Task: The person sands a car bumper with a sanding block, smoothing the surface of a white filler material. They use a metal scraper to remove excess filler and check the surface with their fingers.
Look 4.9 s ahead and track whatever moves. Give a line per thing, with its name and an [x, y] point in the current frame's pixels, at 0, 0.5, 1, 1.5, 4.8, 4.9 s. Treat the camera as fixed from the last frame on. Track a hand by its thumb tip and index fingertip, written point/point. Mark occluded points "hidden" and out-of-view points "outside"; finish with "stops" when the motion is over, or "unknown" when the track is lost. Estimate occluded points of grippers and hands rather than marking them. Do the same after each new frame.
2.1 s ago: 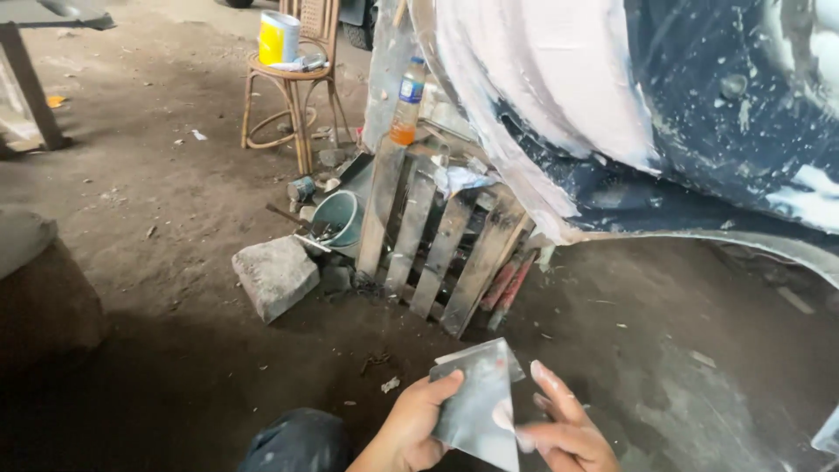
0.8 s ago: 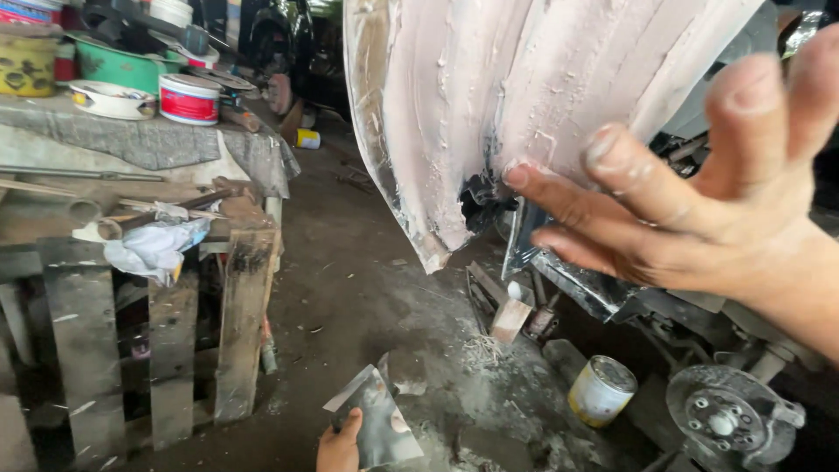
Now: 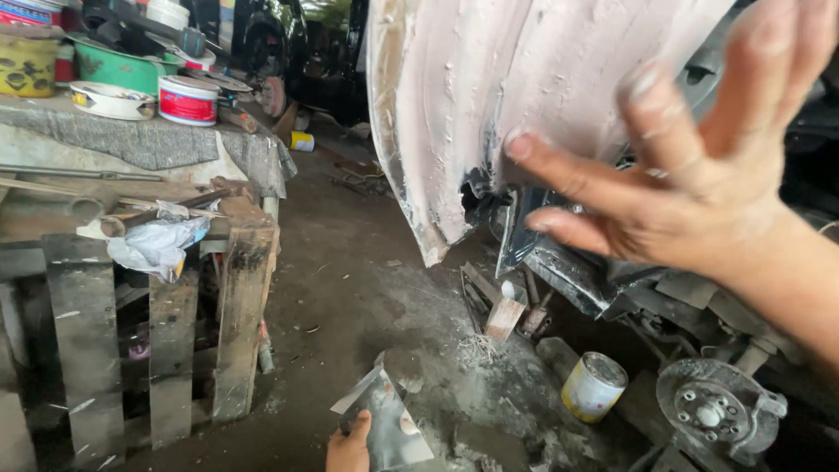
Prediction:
metal scraper with red spot: [388, 425] [384, 425] [377, 421] [384, 420] [405, 394] [380, 374]
plain metal filler spreader: [353, 396] [345, 397] [340, 392] [346, 394] hidden [412, 460]
left hand: [365, 411]/[366, 416] [359, 410]/[365, 413] [351, 408]/[355, 408] [360, 408]/[365, 405] [384, 405]/[392, 380] [367, 393]/[375, 369]
right hand: [596, 227]/[582, 160] [542, 208]/[517, 187] [581, 235]/[515, 198] [650, 131]/[597, 164] outside/[418, 448] outside/[431, 444]

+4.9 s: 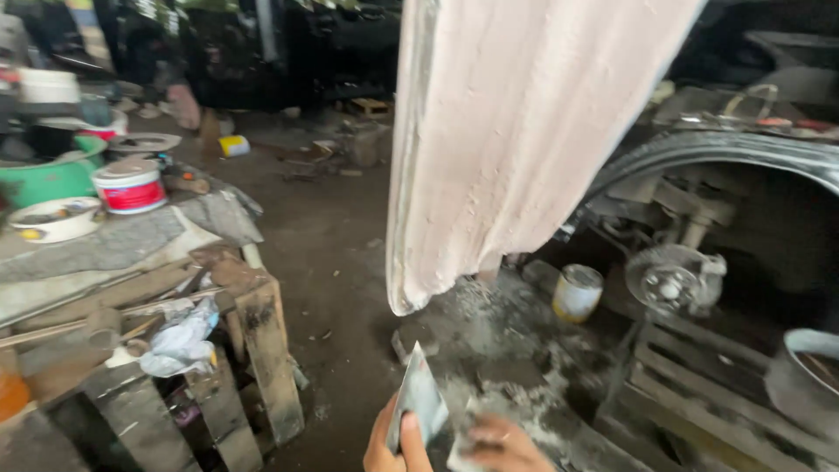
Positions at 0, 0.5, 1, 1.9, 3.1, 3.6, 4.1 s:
metal scraper with red spot: [418, 397] [405, 373] [416, 408] [489, 327] [479, 322] [492, 324] [492, 323]
plain metal filler spreader: [467, 450] [522, 369] [536, 347] [584, 157] [585, 124] [590, 206] [609, 174]
left hand: [415, 419]/[411, 394] [379, 386]/[389, 372] [417, 429]/[412, 388] [475, 339]/[476, 306] [466, 336]/[465, 307] [477, 336]/[479, 309] [479, 339]/[480, 308]
right hand: [487, 457]/[476, 430] [524, 422]/[504, 375] [560, 413]/[519, 391] [577, 211]/[526, 205] [575, 214]/[529, 189] [600, 254]/[548, 236] [595, 240]/[552, 215]

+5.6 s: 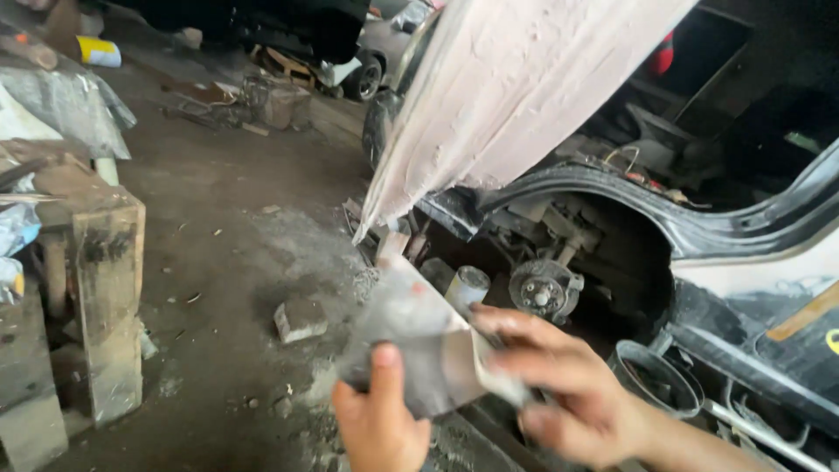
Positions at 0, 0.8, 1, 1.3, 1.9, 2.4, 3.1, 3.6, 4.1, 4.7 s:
metal scraper with red spot: [410, 344] [363, 352] [394, 332] [410, 312] [400, 334] [434, 387] [314, 444] outside outside outside
plain metal filler spreader: [496, 367] [563, 238] [556, 192] [546, 180] [531, 313] [480, 360] [409, 426] [351, 360] [301, 348] [372, 344]
left hand: [381, 349]/[388, 329] [348, 369]/[342, 336] [379, 354]/[372, 318] [396, 331]/[394, 290] [376, 352]/[378, 326] [425, 392]/[419, 365] [339, 471]/[344, 459] [250, 461]/[246, 471] outside/[204, 446] outside
right hand: [533, 422]/[494, 373] [525, 296]/[497, 266] [523, 253]/[494, 217] [511, 235]/[485, 200] [554, 383]/[526, 338] [479, 413]/[473, 370] [442, 444]/[409, 412] [367, 372]/[340, 349] [316, 366]/[292, 324] [382, 370]/[365, 325]

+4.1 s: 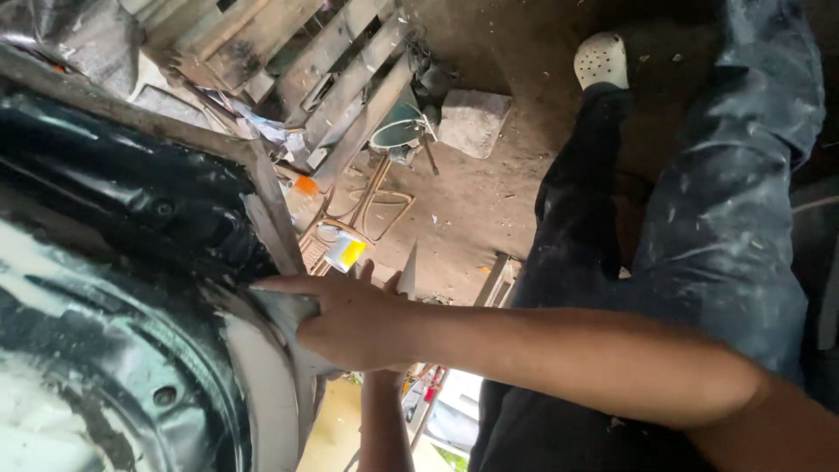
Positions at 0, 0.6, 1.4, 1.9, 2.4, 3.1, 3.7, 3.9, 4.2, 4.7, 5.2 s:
metal scraper with red spot: [408, 273] [403, 296] [397, 328] [398, 324] [403, 319] [421, 325] [409, 324] [350, 351] [332, 357] [276, 381] [318, 345]
plain metal filler spreader: [296, 328] [299, 293] [261, 218] [237, 252] [285, 241] [269, 252] [230, 303] [305, 370] [352, 299] [303, 155] [205, 129]
left hand: [399, 303]/[377, 268] [387, 324]/[388, 322] [390, 340]/[385, 320] [389, 340]/[384, 321] [394, 338]/[391, 319] [412, 339]/[409, 320] [395, 340]/[387, 323] [350, 365]/[332, 342] [317, 376]/[306, 345] [271, 418]/[259, 394] [308, 368]/[317, 356]
right hand: [317, 340]/[268, 299] [340, 304]/[269, 248] [273, 233]/[219, 156] [222, 266]/[197, 206] [283, 253]/[265, 176] [275, 276]/[241, 213] [246, 306]/[212, 263] [342, 377]/[270, 372] [434, 324]/[339, 333] [329, 167]/[293, 124] [217, 94]/[194, 111]

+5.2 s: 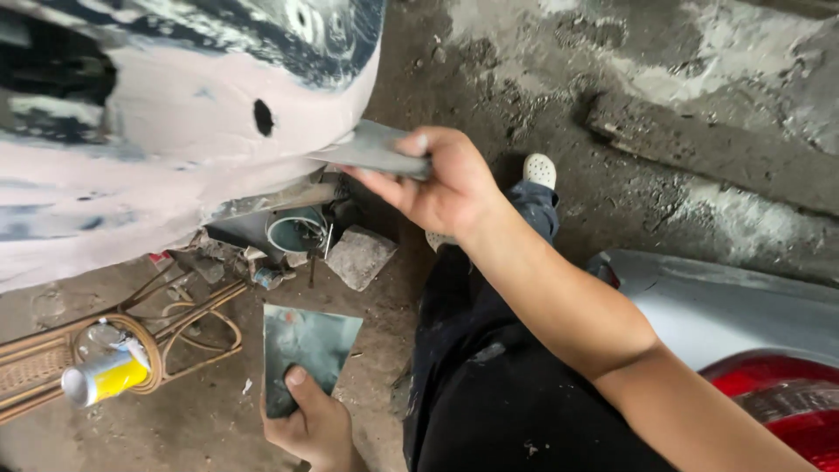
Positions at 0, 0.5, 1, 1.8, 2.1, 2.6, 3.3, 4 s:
metal scraper with red spot: [305, 351] [315, 337] [314, 331] [327, 324] [309, 320] [314, 315] [303, 339] [275, 370]
plain metal filler spreader: [370, 149] [345, 148] [350, 167] [395, 134] [372, 308] [384, 330] [377, 323] [402, 298]
left hand: [292, 369]/[294, 364] [300, 353]/[306, 348] [300, 345]/[310, 340] [312, 337]/[317, 332] [287, 333]/[282, 306] [300, 334]/[293, 318] [276, 355]/[275, 319] [255, 392]/[247, 369]
right hand: [403, 138]/[364, 135] [376, 137]/[338, 142] [380, 158]/[346, 156] [418, 140]/[384, 131] [403, 311]/[343, 298] [427, 335]/[370, 338] [397, 335]/[340, 322] [427, 331]/[391, 284]

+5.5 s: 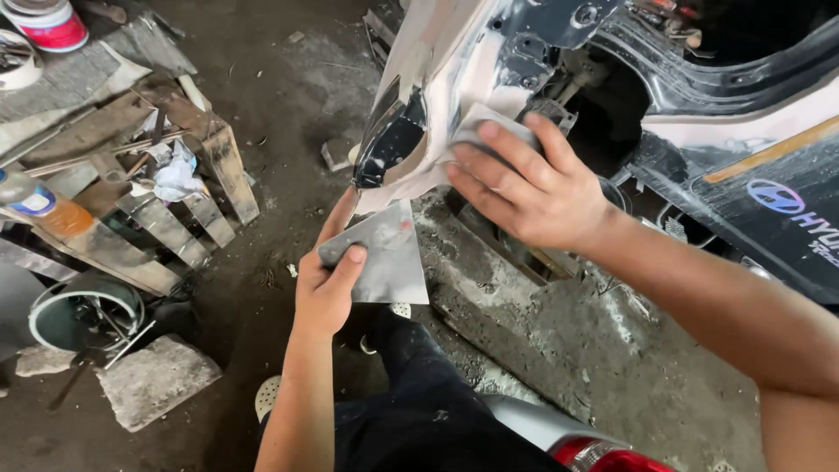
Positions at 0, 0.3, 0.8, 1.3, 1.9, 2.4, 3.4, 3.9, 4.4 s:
metal scraper with red spot: [381, 257] [381, 256] [380, 256] [381, 254] [381, 250] [375, 262] [431, 253] [434, 259] [435, 264]
plain metal filler spreader: [488, 136] [494, 128] [497, 135] [507, 132] [512, 120] [452, 269] [586, 216] [595, 223] [636, 255]
left hand: [361, 250]/[369, 217] [361, 250]/[365, 212] [362, 249]/[362, 208] [365, 247]/[359, 201] [364, 242]/[370, 213] [351, 268]/[354, 249] [428, 230]/[440, 216] [437, 236]/[439, 225] [437, 240]/[440, 229]
right hand: [479, 182]/[453, 163] [481, 183]/[454, 161] [479, 182]/[457, 156] [488, 182]/[470, 153] [500, 180]/[485, 145] [466, 319]/[446, 281] [569, 232]/[599, 199] [586, 255]/[614, 215] [623, 277]/[651, 227]

